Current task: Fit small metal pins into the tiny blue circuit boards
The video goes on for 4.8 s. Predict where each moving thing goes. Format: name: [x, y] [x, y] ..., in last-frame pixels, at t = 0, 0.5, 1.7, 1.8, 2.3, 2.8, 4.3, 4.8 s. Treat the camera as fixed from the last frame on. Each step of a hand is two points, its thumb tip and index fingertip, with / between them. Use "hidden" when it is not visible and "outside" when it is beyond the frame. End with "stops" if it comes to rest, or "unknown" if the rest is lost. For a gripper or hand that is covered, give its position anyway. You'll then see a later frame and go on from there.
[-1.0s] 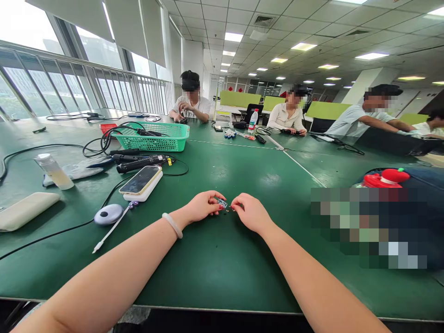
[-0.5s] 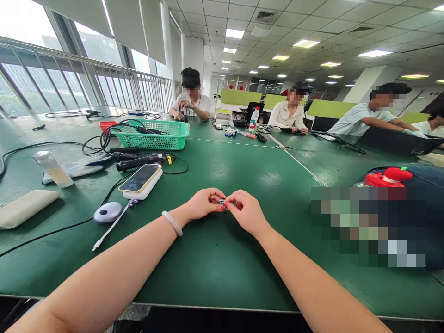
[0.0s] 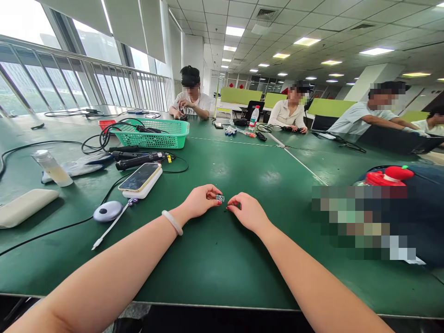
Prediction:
left hand: [222, 204]/[221, 196] [222, 206]/[221, 199] [222, 205]/[221, 197] [223, 205]/[220, 197] [226, 207]/[217, 198] [228, 203]/[220, 198] [228, 211]/[222, 202] [227, 208]/[224, 200]
right hand: [230, 205]/[230, 207] [233, 202]/[230, 206] [228, 210]/[226, 213] [228, 208]/[227, 211] [230, 200]/[229, 203] [235, 199]/[232, 197] [230, 201]/[227, 205] [234, 200]/[227, 198]

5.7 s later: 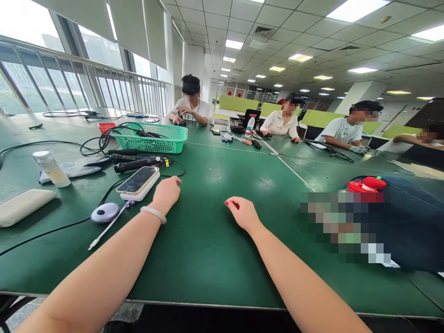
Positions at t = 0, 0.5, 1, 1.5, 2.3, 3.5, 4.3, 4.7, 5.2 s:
left hand: [181, 188]/[183, 184] [175, 185]/[173, 184] [180, 184]/[181, 185] [207, 197]/[209, 196] [217, 209]/[221, 200] [219, 210]/[224, 201] [217, 211]/[223, 201] [213, 197]/[219, 194] [213, 200]/[216, 192]
right hand: [227, 201]/[225, 206] [229, 200]/[226, 206] [228, 200]/[225, 206] [220, 213]/[219, 207] [221, 208]/[221, 206] [219, 207]/[222, 206] [227, 202]/[224, 204] [237, 204]/[236, 204] [232, 203]/[231, 207]

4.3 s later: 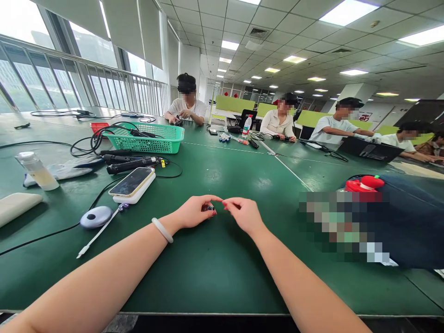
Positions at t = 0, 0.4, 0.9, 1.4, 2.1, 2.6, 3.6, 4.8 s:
tiny blue circuit board: [209, 208] [208, 198] [207, 199] [209, 202] [214, 209] [214, 210] hidden [213, 208]
left hand: [215, 213]/[222, 203] [211, 199]/[217, 196] [211, 201]/[214, 194] [213, 208]/[217, 197] [219, 214]/[224, 208] [218, 216]/[224, 211] [208, 205]/[223, 204] [211, 209]/[218, 204]
right hand: [226, 203]/[223, 206] [236, 206]/[235, 205] [231, 205]/[230, 209] [231, 208]/[230, 212] [221, 208]/[219, 211] [220, 210]/[219, 212] [227, 204]/[223, 207] [229, 213]/[229, 216]

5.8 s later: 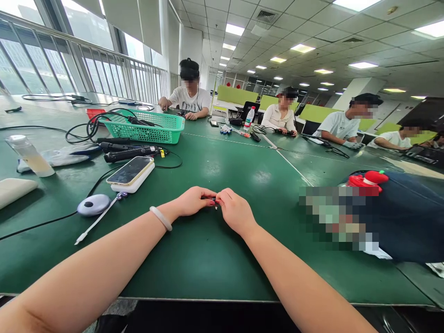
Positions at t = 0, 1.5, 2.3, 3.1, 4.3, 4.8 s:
left hand: [216, 204]/[221, 202] [212, 202]/[218, 200] [214, 203]/[220, 201] [212, 198]/[216, 192] [215, 200]/[220, 191] [214, 200]/[220, 189]

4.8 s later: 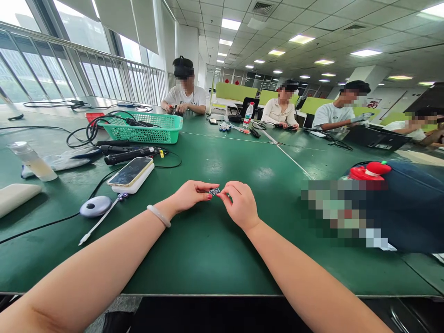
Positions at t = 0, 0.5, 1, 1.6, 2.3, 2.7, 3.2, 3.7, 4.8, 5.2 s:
small metal pin: hidden hidden [229, 196] [221, 209] [221, 209] [221, 209] [221, 209] [221, 209] [225, 191] hidden
left hand: [212, 197]/[218, 186] [214, 198]/[221, 191] [215, 198]/[219, 192] [215, 200]/[220, 194] [216, 200]/[221, 195] [215, 201]/[221, 196] [215, 201]/[221, 195] [215, 201]/[221, 196] [216, 202]/[221, 196] [216, 203]/[222, 199]
right hand: [221, 193]/[223, 196] [219, 197]/[219, 197] [234, 194]/[231, 190] [225, 202]/[223, 207] [220, 209]/[221, 209] [219, 203]/[218, 208] [223, 207]/[223, 211] [221, 206]/[219, 210] [231, 190]/[228, 194] [221, 196]/[219, 200]

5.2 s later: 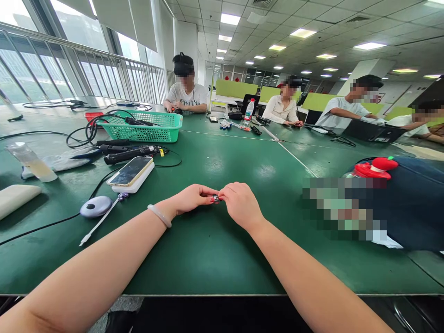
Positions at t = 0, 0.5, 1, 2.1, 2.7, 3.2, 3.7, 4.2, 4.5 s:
tiny blue circuit board: hidden hidden hidden hidden [170, 173] [211, 188] [214, 191] [217, 194] [218, 193]
left hand: [217, 201]/[223, 198] [217, 195]/[222, 188] [219, 192]/[224, 188] [171, 177]/[170, 173] [177, 173]/[178, 172] [215, 188]/[217, 186] [209, 188]/[211, 186] [218, 198]/[223, 191] [220, 197]/[223, 188]
right hand: [223, 194]/[220, 199] [222, 195]/[223, 194] [218, 197]/[221, 198] [220, 196]/[226, 207] [221, 195]/[228, 209] [220, 201]/[219, 195] [219, 200]/[215, 200] [226, 191]/[222, 192] [222, 191]/[222, 195]

